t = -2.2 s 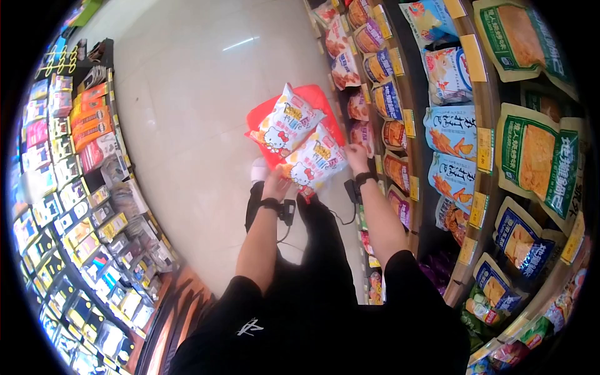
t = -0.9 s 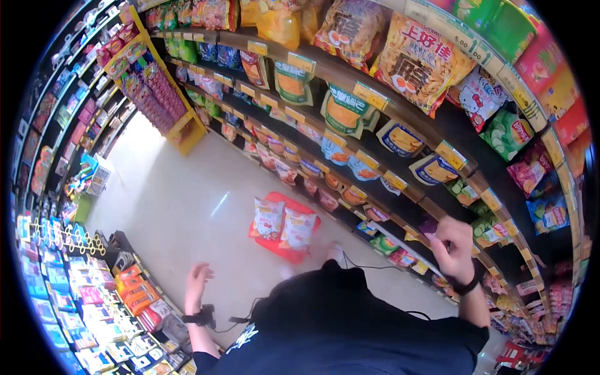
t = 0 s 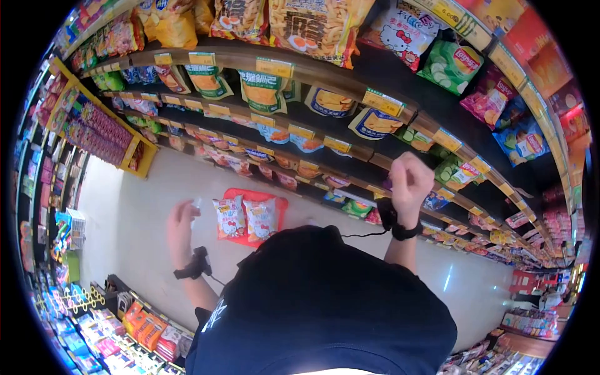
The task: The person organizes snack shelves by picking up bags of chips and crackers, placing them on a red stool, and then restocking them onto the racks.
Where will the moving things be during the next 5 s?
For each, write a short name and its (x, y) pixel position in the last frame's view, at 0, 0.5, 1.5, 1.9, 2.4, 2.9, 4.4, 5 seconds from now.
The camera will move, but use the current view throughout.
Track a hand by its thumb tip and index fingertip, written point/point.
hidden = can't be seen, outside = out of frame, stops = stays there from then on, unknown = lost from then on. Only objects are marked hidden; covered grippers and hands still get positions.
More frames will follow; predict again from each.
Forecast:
white Hello Kitty snack bag: (405, 31) (405, 31) (435, 65) (461, 122) (357, 187) (251, 222) (239, 216) (235, 214)
left hand: (188, 203)/(191, 199) (298, 147)/(301, 142) (293, 189)/(298, 185) (347, 177)/(351, 170) (311, 186)/(322, 173) (236, 240)/(240, 233) (249, 230)/(244, 225) (258, 216)/(260, 212)
right hand: (394, 159)/(398, 170) (450, 56)/(451, 50) (486, 56)/(485, 54) (516, 134)/(513, 123) (412, 176)/(420, 159) (271, 196)/(272, 194) (295, 212)/(295, 210) (432, 129)/(432, 121)

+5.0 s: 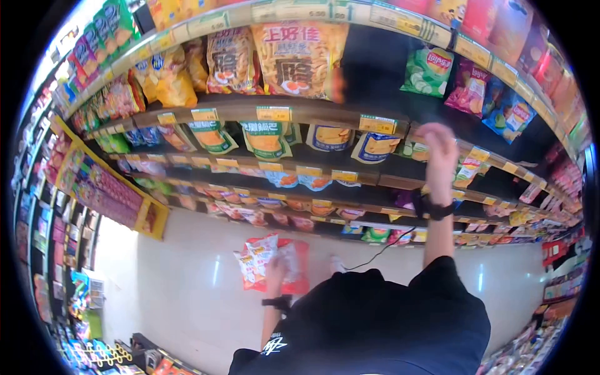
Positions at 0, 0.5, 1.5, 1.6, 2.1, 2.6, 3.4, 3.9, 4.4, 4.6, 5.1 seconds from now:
green Lay's chip bag: (428, 72) (427, 72) (441, 90) (448, 102) (340, 217) (268, 286) (269, 290) (261, 264) (255, 263) (254, 262) (244, 267)
left hand: (282, 259)/(283, 255) (344, 221)/(346, 217) (310, 252)/(312, 247) (313, 253)/(314, 248) (319, 276)/(285, 241) (241, 310)/(234, 298) (248, 305)/(247, 300) (241, 281)/(243, 279) (244, 282)/(249, 280) (247, 280)/(251, 279) (246, 283)/(252, 285)
right hand: (425, 134)/(422, 127) (446, 69)/(444, 64) (469, 79)/(468, 79) (478, 97)/(475, 95) (373, 220)/(369, 208) (297, 256)/(287, 252) (286, 257)/(290, 258) (275, 236)/(278, 236) (266, 242)/(270, 242) (269, 244)/(272, 243) (248, 243)/(252, 243)

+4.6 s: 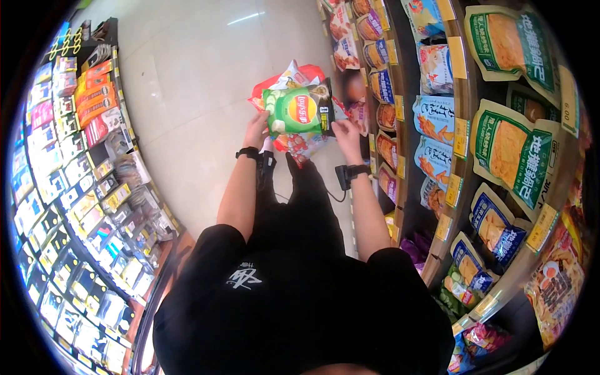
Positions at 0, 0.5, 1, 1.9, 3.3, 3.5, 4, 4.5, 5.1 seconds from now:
white Hello Kitty snack bag: (302, 142) (302, 142) (307, 126) (338, 210) (481, 358) (490, 355) (515, 326) (527, 309) (532, 303)
green Lay's chip bag: (298, 109) (285, 97) (283, 97) (296, 113) stops
left hand: (266, 110)/(269, 109) (261, 112)/(262, 113) (263, 112)/(263, 111) (287, 143)/(295, 141) (462, 337)/(467, 327) (471, 349)/(479, 334) (510, 334)/(513, 326) (520, 314)/(531, 303) (477, 363)/(483, 351)
right hand: (333, 121)/(335, 121) (323, 91)/(324, 92) (332, 115)/(336, 113) (389, 229)/(388, 228) (516, 340)/(518, 333) (521, 335)/(529, 328) (531, 314)/(538, 315) (536, 315)/(542, 307) (531, 316)/(537, 310)

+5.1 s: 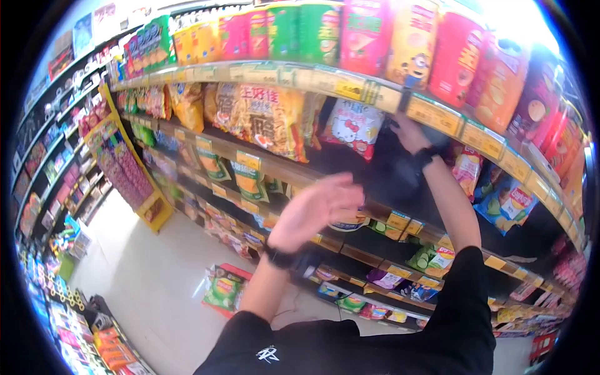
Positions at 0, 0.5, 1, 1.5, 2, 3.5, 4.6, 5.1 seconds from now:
green Lay's chip bag: (224, 289) (224, 289) (224, 289) (222, 292) (274, 272) (417, 144) (422, 140) (422, 140)
left hand: (323, 183)/(345, 178) (186, 313)/(193, 309) (216, 317)/(220, 317) (214, 305)/(216, 303) (244, 286)/(249, 275) (403, 149)/(405, 151) (229, 312)/(237, 311) (232, 313)/(236, 312)
right hand: (392, 108)/(392, 101) (308, 232)/(308, 228) (247, 276)/(251, 276) (238, 276)/(239, 274) (316, 261)/(317, 256) (444, 122)/(447, 113) (277, 303)/(277, 299) (251, 284)/(254, 275)

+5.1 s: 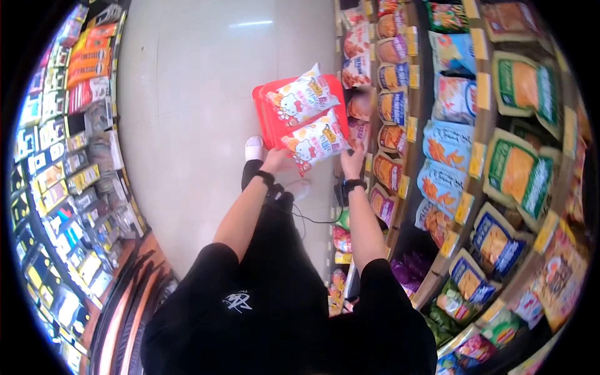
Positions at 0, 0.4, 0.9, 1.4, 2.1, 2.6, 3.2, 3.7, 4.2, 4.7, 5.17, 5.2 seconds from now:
white Hello Kitty snack bag: (302, 97) (302, 97) (302, 97) (302, 97) (302, 97) (302, 97) (302, 97) (302, 97) (307, 98) (297, 115) (340, 179) (348, 182)
white Hello Kitty snack bag: (316, 142) (316, 157) (412, 244) (504, 336) (522, 316) (522, 314) stops
left hand: (287, 148)/(289, 149) (298, 157)/(297, 154) (366, 240)/(374, 222) (488, 337)/(489, 329) (523, 323)/(521, 321) (522, 327)/(523, 318) (486, 288)/(484, 281) (253, 144)/(257, 140) (279, 104)/(281, 103) (275, 123)/(278, 126) (294, 179)/(294, 183) (301, 180)/(301, 184)
right hand: (341, 148)/(352, 141) (341, 163)/(343, 161) (421, 285)/(435, 280) (491, 368)/(498, 371) (516, 339)/(525, 341) (514, 338)/(520, 346) (515, 348)/(524, 335) (402, 240)/(404, 224) (341, 103)/(336, 99) (333, 133)/(328, 130) (380, 193)/(370, 180) (389, 200)/(381, 187)

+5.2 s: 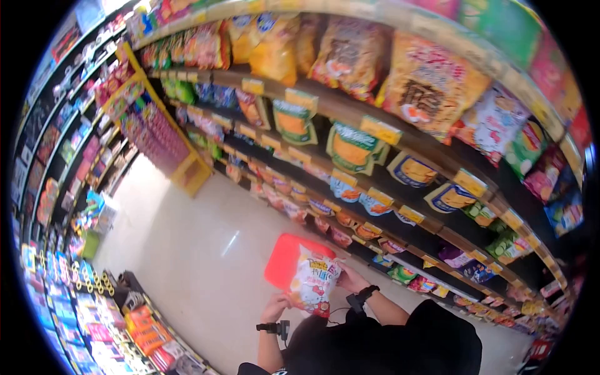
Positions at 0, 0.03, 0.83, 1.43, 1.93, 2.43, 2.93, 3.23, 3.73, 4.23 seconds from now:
white Hello Kitty snack bag: (314, 279) (316, 277) (501, 167) (499, 131) (508, 142) stops
left hand: (290, 302)/(291, 304) (291, 300)/(292, 301) (459, 212)/(463, 195) (474, 163)/(473, 136) (471, 161)/(467, 150) (469, 155)/(464, 137) (465, 138)/(466, 103) (471, 163)/(475, 152) (467, 158)/(468, 155) (466, 90)/(459, 56)
right hand: (339, 260)/(330, 261) (344, 257)/(335, 257) (536, 138)/(531, 130) (522, 108)/(519, 97) (537, 137)/(532, 124) (517, 159)/(522, 143) (491, 209)/(503, 189) (491, 201)/(501, 183) (503, 198)/(510, 186) (500, 194)/(509, 184)

